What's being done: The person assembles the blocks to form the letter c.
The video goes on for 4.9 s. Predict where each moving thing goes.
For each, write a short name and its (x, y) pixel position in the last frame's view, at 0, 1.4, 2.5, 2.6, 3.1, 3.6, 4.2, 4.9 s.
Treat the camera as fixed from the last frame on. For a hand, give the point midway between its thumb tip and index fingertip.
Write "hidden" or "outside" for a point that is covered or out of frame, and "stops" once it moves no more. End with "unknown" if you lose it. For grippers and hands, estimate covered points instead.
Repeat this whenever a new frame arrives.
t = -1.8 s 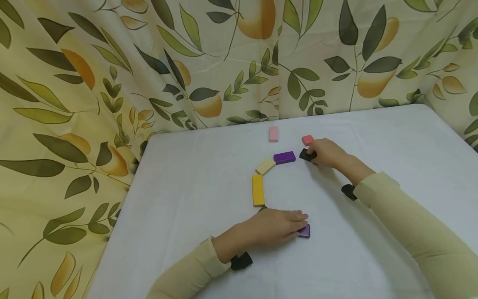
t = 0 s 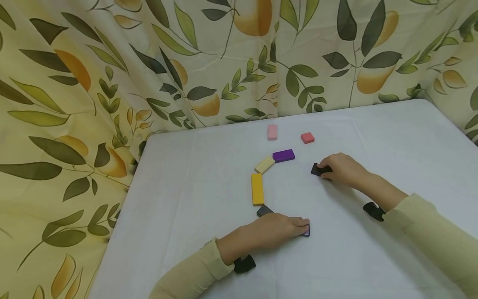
black rectangular block: (321, 169) (325, 200) (326, 212) (326, 212) (325, 219) (323, 225) stops
right hand: (328, 172) (333, 203) (329, 212) (329, 213) (328, 221) (325, 228) stops

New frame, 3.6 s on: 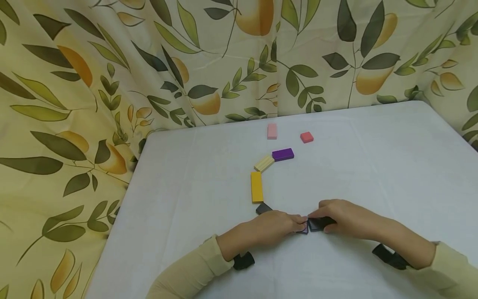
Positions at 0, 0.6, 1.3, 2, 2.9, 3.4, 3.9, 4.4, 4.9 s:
left hand: (309, 229) (308, 229) (308, 228) (308, 228) (310, 229) (311, 222) (301, 185) (288, 166) (292, 157)
right hand: (324, 226) (323, 227) (325, 227) (325, 226) (325, 224) (322, 212) (315, 175) (307, 153) (302, 138)

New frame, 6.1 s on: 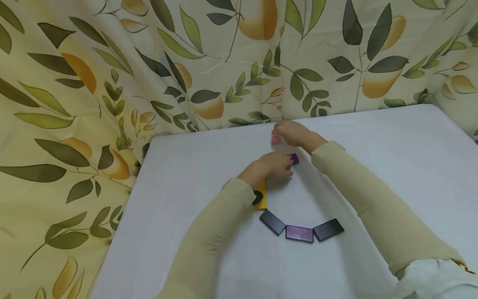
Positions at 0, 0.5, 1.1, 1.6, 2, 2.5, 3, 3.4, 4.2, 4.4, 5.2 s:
light pink rectangular block: (276, 137) (275, 140) (279, 145) (285, 147) (290, 148) (295, 149) (298, 149) (302, 151) (303, 153) (304, 154) (306, 158)
right hand: (289, 136) (286, 141) (289, 145) (295, 147) (299, 149) (305, 149) (308, 150) (313, 151) (312, 154) (313, 155) (315, 160)

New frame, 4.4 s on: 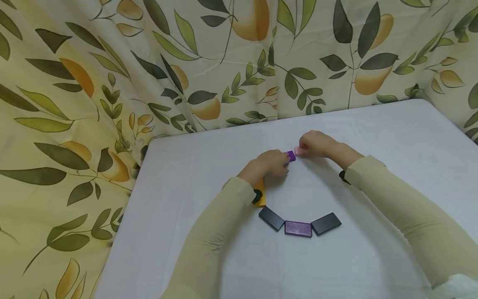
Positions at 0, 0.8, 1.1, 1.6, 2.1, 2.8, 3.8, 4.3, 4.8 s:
left hand: (293, 169) (294, 170) (294, 170) (293, 170) (294, 170) (293, 166) (299, 166) (313, 192) (330, 229)
right hand: (309, 152) (311, 157) (311, 158) (310, 158) (311, 158) (310, 158) (321, 144) (326, 141) (322, 139)

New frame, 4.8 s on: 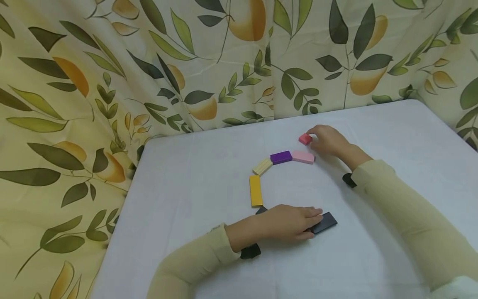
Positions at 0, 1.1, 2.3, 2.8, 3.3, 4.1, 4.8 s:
small coral red square block: (305, 139) (316, 143) (336, 172) (338, 182) (339, 194) (337, 205) (336, 209)
left hand: (327, 228) (328, 241) (329, 240) unknown
right hand: (318, 139) (321, 146) (342, 173) (344, 187) (348, 198) (347, 210) (344, 215)

